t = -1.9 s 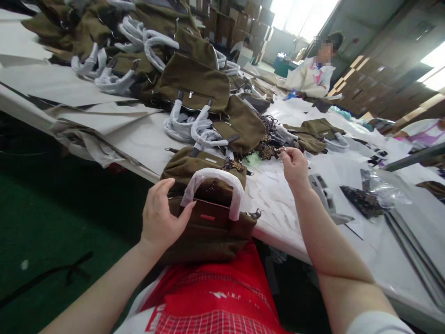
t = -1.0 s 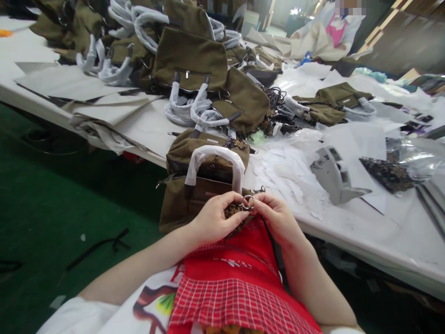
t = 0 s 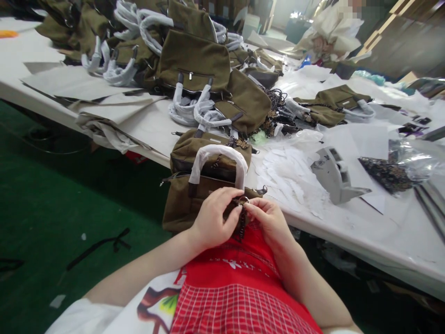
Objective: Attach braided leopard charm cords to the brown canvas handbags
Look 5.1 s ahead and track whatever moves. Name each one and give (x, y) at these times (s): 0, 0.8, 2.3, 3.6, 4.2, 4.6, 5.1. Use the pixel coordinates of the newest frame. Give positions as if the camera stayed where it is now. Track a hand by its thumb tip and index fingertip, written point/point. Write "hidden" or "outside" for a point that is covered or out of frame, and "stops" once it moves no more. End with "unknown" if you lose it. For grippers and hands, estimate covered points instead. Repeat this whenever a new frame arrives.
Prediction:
brown canvas handbag with wrapped handles: (195, 201) (195, 201) (195, 201) (195, 201) (195, 201) (199, 208) (204, 204)
braided leopard charm cord: (240, 219) (227, 222) (228, 210) (234, 217) (241, 228) (250, 220) (250, 227)
left hand: (241, 208)/(245, 195) (225, 214)/(231, 214) (218, 197)/(219, 183) (238, 203)/(240, 205) (237, 197)/(236, 202) (235, 183)/(235, 187) (245, 189)/(237, 186)
right hand: (245, 205)/(244, 210) (241, 210)/(239, 213) (241, 207)/(242, 216) (244, 206)/(242, 209) (243, 201)/(241, 208) (244, 195)/(245, 201) (241, 206)/(241, 211)

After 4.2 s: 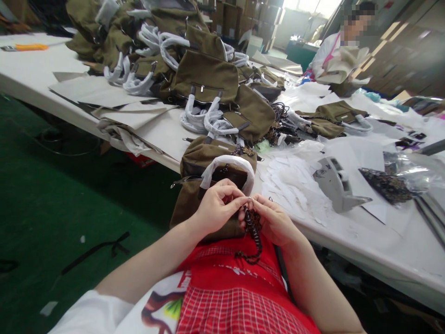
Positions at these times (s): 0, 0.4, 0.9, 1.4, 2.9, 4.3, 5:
brown canvas handbag with wrapped handles: (205, 206) (210, 209) (214, 205) (214, 209) (208, 209) (222, 166) (220, 164)
braided leopard charm cord: (251, 227) (258, 221) (257, 229) (257, 235) (246, 208) (236, 153) (235, 150)
brown canvas handbag with wrapped handles: (252, 114) (252, 114) (252, 114) (252, 114) (252, 114) (251, 96) (338, 103)
left hand: (247, 198)/(246, 203) (244, 186)/(244, 190) (252, 193)/(245, 189) (259, 188)/(249, 189) (232, 201)/(239, 185) (235, 159)/(231, 147) (234, 150)/(233, 143)
right hand: (253, 202)/(250, 209) (254, 197)/(253, 203) (249, 209)/(248, 214) (245, 211)/(246, 217) (251, 191)/(253, 194) (255, 110)/(254, 112) (433, 53)/(408, 61)

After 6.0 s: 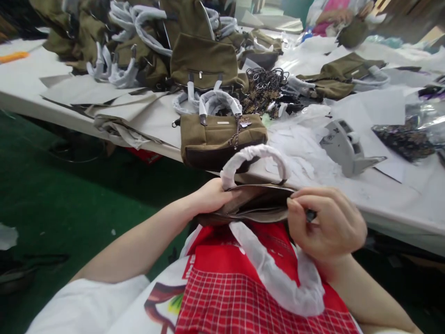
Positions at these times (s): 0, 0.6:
right hand: (279, 197)/(282, 201) (245, 209)/(241, 210)

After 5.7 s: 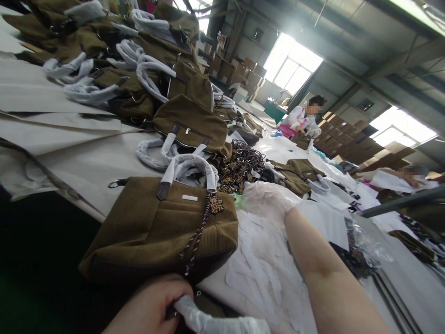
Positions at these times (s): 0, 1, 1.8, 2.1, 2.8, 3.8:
brown canvas handbag with wrapped handles: (209, 311) (203, 316) outside outside outside outside
small green paper tags: hidden hidden hidden (296, 220) (239, 251) (240, 249)
left hand: (172, 320)/(185, 323) (174, 320)/(187, 323) (181, 333)/outside (180, 333)/outside outside outside

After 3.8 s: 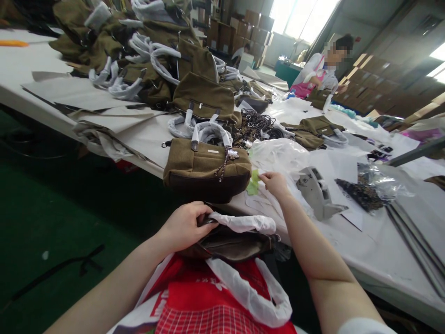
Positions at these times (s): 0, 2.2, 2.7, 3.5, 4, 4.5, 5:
brown canvas handbag with wrapped handles: (229, 238) (197, 237) (211, 231) (214, 231) stops
small white tissue strip: hidden hidden hidden (293, 226) (296, 232) (313, 241) (289, 201)
left hand: (217, 222)/(214, 220) (222, 243)/(237, 228) (224, 234)/(220, 236) (244, 214)/(237, 220) (243, 216)/(235, 223) (244, 219)/(238, 225) (263, 229)/(255, 233)

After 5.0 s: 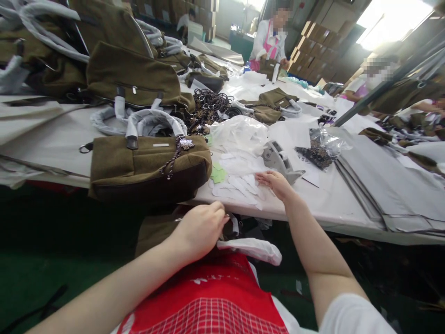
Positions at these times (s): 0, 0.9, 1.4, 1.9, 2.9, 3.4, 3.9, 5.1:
brown canvas handbag with wrapped handles: (181, 234) (212, 217) (184, 240) (181, 238) (183, 237) (180, 238) (177, 236) (177, 229)
left hand: (227, 216)/(223, 222) (253, 201)/(255, 199) (221, 235)/(220, 236) (213, 235)/(211, 237) (211, 233)/(208, 235) (201, 230)/(203, 229) (187, 215)/(194, 225) (172, 210)/(177, 217)
right hand: (259, 175)/(263, 177) (325, 188)/(325, 190) (258, 220)/(263, 226) (248, 223)/(253, 228) (230, 186)/(226, 189) (211, 186)/(209, 194) (198, 222)/(206, 234) (193, 219)/(195, 228)

